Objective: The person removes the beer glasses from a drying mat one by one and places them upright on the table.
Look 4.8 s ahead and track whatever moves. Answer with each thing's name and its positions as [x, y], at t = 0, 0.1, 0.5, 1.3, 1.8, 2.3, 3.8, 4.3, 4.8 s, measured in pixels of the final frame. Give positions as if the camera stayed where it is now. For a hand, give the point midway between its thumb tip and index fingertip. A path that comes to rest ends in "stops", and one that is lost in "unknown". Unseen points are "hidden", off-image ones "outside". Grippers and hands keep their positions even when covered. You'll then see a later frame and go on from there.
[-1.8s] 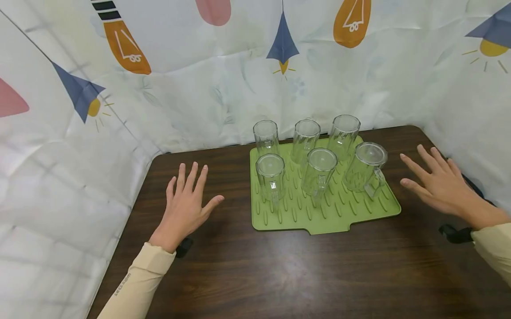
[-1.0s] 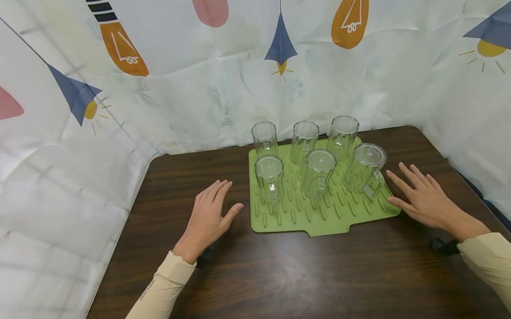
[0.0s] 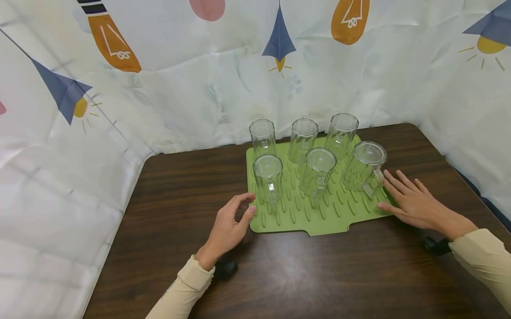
left hand: [247, 203] [249, 204] [256, 204] [264, 203] [270, 202] [273, 202] [271, 202] stops

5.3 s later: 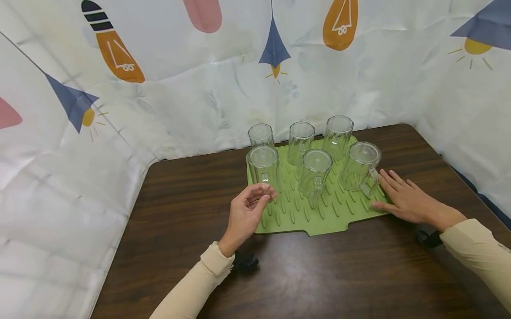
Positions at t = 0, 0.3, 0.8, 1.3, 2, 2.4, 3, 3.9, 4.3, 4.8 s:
clear glass beer mug: [263, 169] [264, 168] [261, 162] [260, 158] [268, 154] [273, 155] [272, 157] [274, 158] [274, 155] [277, 146]
left hand: [263, 193] [263, 192] [263, 188] [257, 182] [253, 181] [256, 184] [261, 186] [274, 185] [275, 184] [261, 174]
right hand: [371, 190] [378, 184] [395, 159] [397, 132] [357, 120] [325, 127] [292, 144] [289, 154] [291, 152] [296, 145]

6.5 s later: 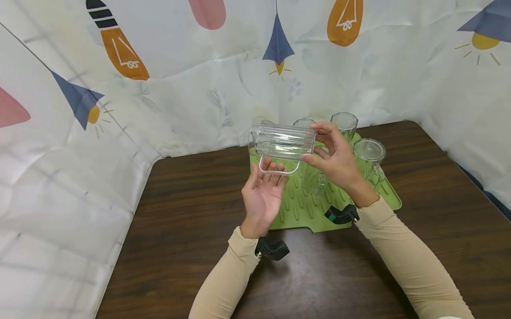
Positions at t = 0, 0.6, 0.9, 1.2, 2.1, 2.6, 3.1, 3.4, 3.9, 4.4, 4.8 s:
clear glass beer mug: [283, 142] [285, 142] [286, 141] [284, 139] [262, 144] [244, 146] [233, 147] [226, 148] [223, 149] stops
left hand: [252, 162] [254, 162] [255, 160] [256, 161] [249, 167] [236, 168] [226, 168] [219, 167] stops
right hand: [302, 142] [303, 140] [304, 140] [304, 139] [351, 115] [380, 122] [393, 140] [395, 153] [385, 173] [374, 185] [369, 192]

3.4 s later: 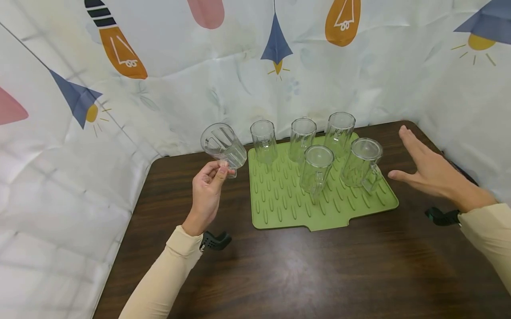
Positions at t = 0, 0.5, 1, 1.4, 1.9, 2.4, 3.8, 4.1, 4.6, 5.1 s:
right hand: [392, 152] [382, 172] [372, 184] [367, 192] stops

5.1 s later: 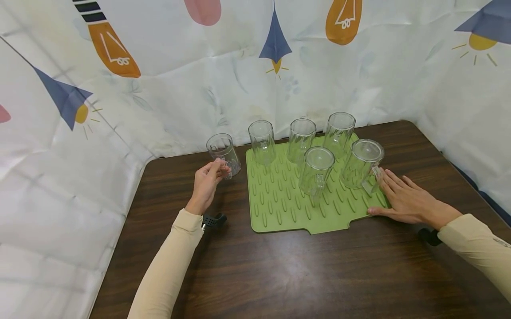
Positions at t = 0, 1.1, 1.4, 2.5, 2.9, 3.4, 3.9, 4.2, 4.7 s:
left hand: [214, 162] [190, 158] [191, 155] [241, 162] [263, 174] [279, 179] [294, 184] [302, 185] [310, 186]

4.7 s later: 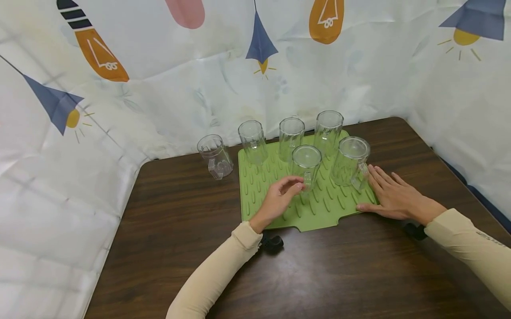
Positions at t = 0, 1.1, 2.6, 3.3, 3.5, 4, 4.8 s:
clear glass beer mug: [304, 169] [306, 169] [303, 170] [302, 169] [300, 169] [295, 167] [284, 164]
left hand: [298, 184] [307, 185] [303, 185] [292, 184] [290, 184] [283, 184] [273, 186]

